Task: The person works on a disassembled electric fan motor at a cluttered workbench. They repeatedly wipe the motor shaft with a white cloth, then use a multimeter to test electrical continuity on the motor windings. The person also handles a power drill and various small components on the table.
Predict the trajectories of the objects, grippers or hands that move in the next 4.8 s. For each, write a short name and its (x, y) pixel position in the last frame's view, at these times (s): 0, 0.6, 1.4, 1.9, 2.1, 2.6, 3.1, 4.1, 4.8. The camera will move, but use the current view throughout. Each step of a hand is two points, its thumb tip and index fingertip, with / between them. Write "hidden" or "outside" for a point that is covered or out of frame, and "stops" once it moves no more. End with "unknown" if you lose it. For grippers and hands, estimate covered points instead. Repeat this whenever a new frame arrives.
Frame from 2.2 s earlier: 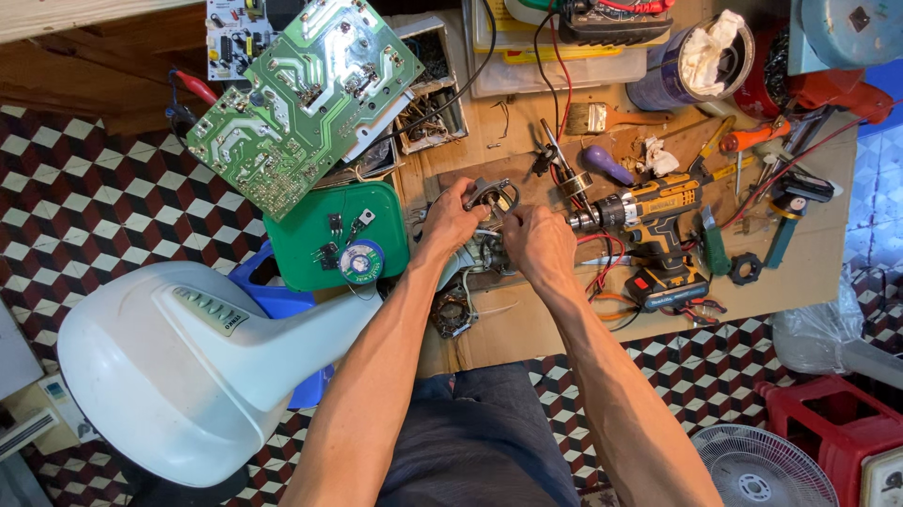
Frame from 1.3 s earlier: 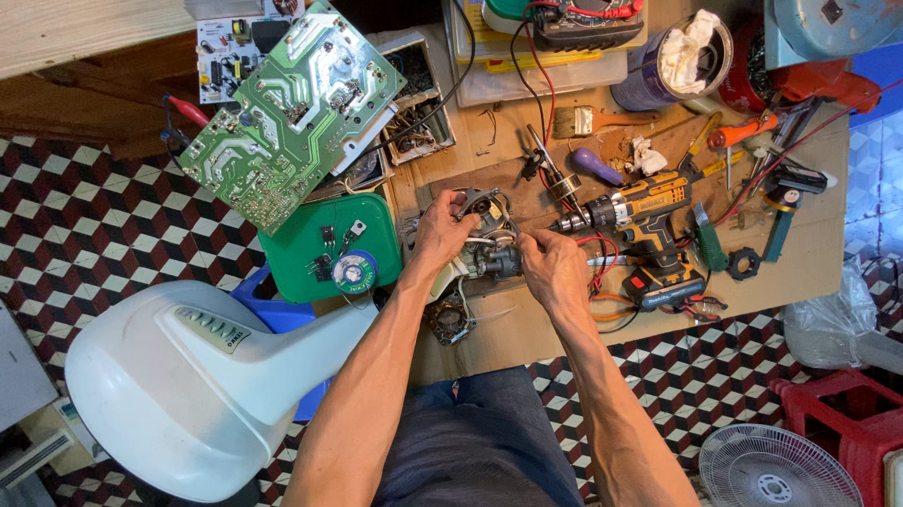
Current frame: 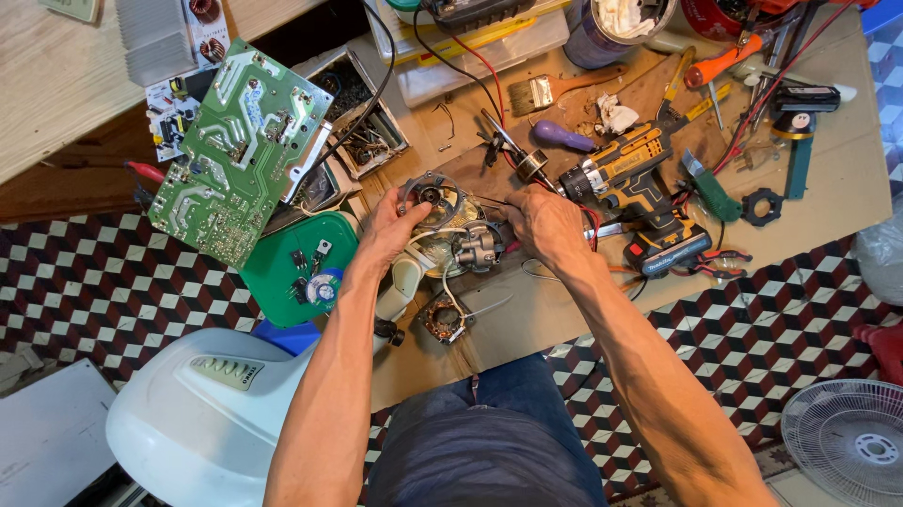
metal tweezers: (498, 204) (480, 200) (484, 202) (639, 230) (695, 203) (780, 120) (763, 112) (789, 84) (752, 140)
large crumpled white tissue: (622, 14) (622, 14) (622, 14) (622, 14) (622, 14) hidden hidden (631, 20) (686, 140)
round metal fan motor housing: (432, 203) (429, 207) (432, 204) (452, 196) stops
left hand: (428, 206)/(418, 198) (419, 197)/(417, 202) (420, 198)/(417, 200) (448, 178)/(422, 158) (594, 151)/(589, 141) (652, 92)/(645, 69) outside (634, 29)/(633, 16) (696, 152)/(676, 148)
right hand: (507, 211)/(505, 206) (480, 208)/(486, 201) (495, 207)/(503, 210) (650, 249)/(641, 250) (703, 219)/(686, 228) (796, 140)/(777, 150) (792, 129)/(771, 131) (812, 104)/(777, 118) (772, 150)/(740, 155)

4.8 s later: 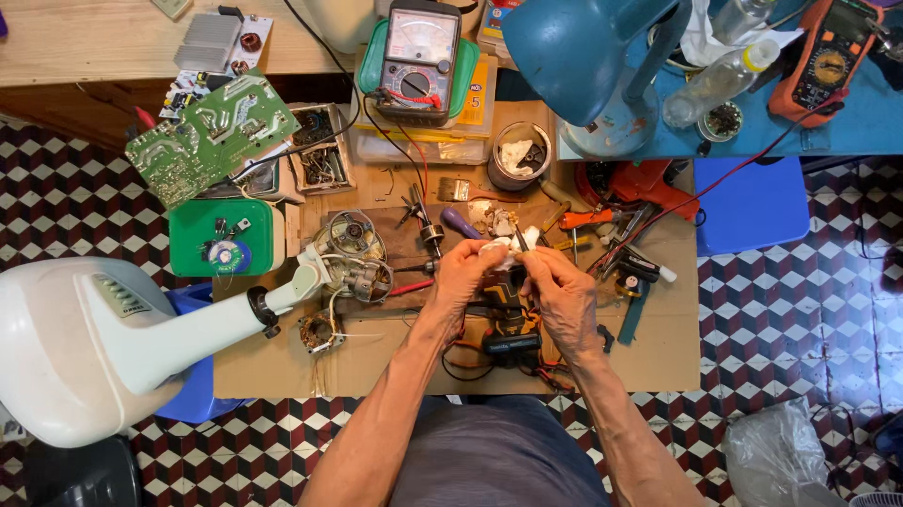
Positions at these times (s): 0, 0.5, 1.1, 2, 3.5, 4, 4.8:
metal tweezers: (523, 249) (540, 265) (534, 275) (518, 253) (509, 206) (476, 244) (452, 274)
large crumpled white tissue: (508, 246) (516, 258) (506, 254) (509, 279) (531, 147) stops
small torn piece of white tissue: hidden hidden hidden hidden (452, 200) (455, 226) (438, 243)
left hand: (497, 249)/(499, 249) (474, 274)/(474, 261) (490, 238)/(509, 244) (507, 241)/(525, 246) (452, 210)/(455, 207) (432, 233)/(456, 225) (423, 247)/(435, 241)
right hand: (531, 259)/(519, 259) (552, 262)/(529, 264) (540, 259)/(516, 260) (530, 260)/(515, 268) (516, 219)/(511, 219) (484, 261)/(479, 259) (471, 290)/(464, 299)

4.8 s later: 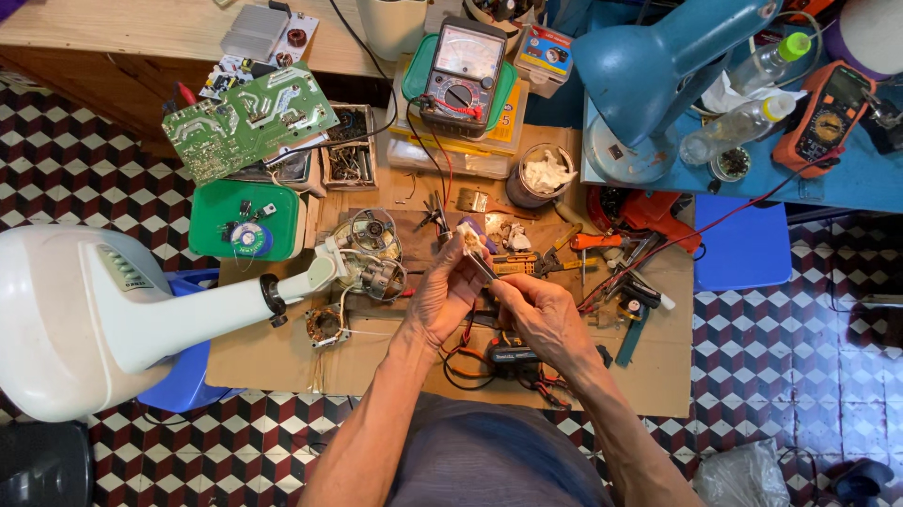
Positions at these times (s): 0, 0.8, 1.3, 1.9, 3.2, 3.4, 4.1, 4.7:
metal tweezers: (483, 269) (502, 267) (510, 271) (500, 276) (435, 285) (388, 279) (365, 242) (367, 244)
small torn piece of white tissue: (470, 239) (481, 251) (471, 248) (483, 249) (418, 260) (373, 258) (354, 230) (360, 234)
round metal fan motor housing: (371, 231) (371, 231) (371, 231) (371, 231) (371, 231) (371, 231) (377, 244) (390, 254)
left hand: (456, 241)/(466, 238) (460, 256)/(478, 242) (466, 249)/(473, 242) (473, 255)/(481, 246) (407, 266)/(422, 258) (368, 264)/(383, 260) (356, 246)/(343, 213) (370, 249)/(370, 242)
right hand: (501, 285)/(489, 295) (512, 284)/(508, 280) (519, 293)/(527, 280) (512, 289)/(502, 283) (445, 286)/(435, 300) (401, 286)/(393, 299) (368, 250)/(376, 259) (371, 258)/(376, 258)

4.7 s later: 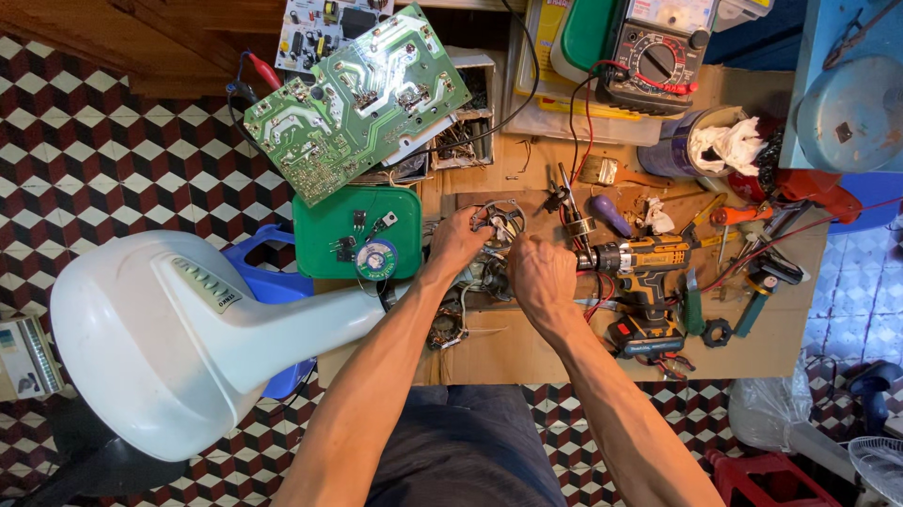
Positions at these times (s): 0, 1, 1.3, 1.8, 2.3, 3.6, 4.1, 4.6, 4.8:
right hand: (518, 256)/(523, 255) (513, 240)/(507, 247) (521, 267)/(523, 240) (509, 246)/(513, 247) (509, 233)/(500, 243) (506, 232)/(497, 242) (505, 234)/(495, 242) (503, 251)/(516, 238) (513, 260)/(517, 242)

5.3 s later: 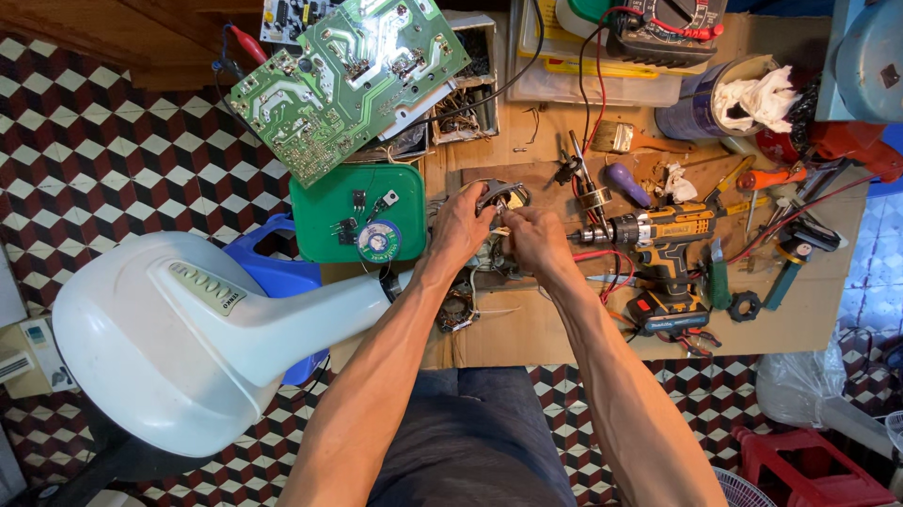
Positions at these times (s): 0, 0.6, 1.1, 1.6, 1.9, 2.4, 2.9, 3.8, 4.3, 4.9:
right hand: (511, 214)/(501, 224) (520, 239)/(523, 227) (513, 237)/(519, 232) (514, 213)/(507, 231) (514, 218)/(513, 227) (510, 234)/(519, 231) (513, 231)/(515, 233) (516, 222)/(502, 232) (509, 230)/(514, 228) (515, 247)/(518, 236)

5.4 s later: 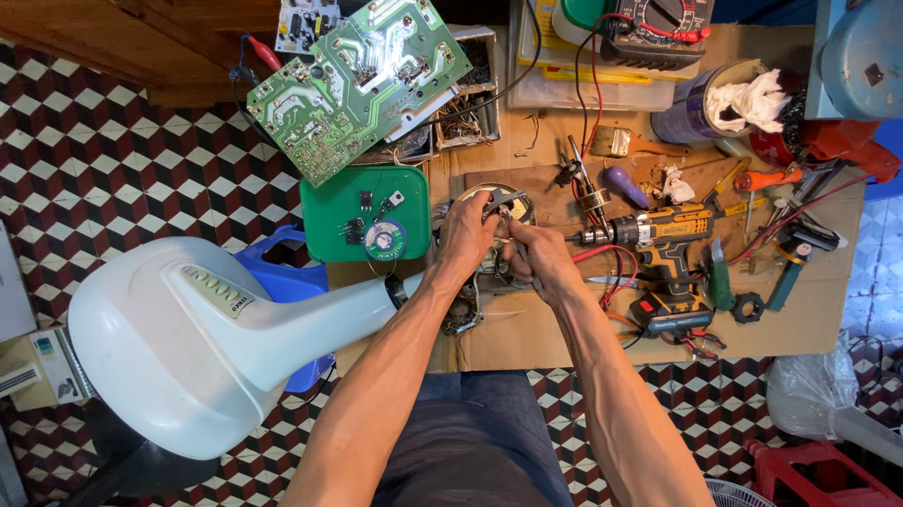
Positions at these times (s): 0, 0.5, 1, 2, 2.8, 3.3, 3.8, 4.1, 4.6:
metal tweezers: (508, 225) (507, 224) (507, 220) (532, 265) (515, 230) (506, 226) (510, 224) (513, 236) (507, 233)
small torn piece of white tissue: (504, 211) (504, 211) (504, 210) (523, 222) (510, 206) (503, 213) (507, 207) (508, 215) (503, 218)

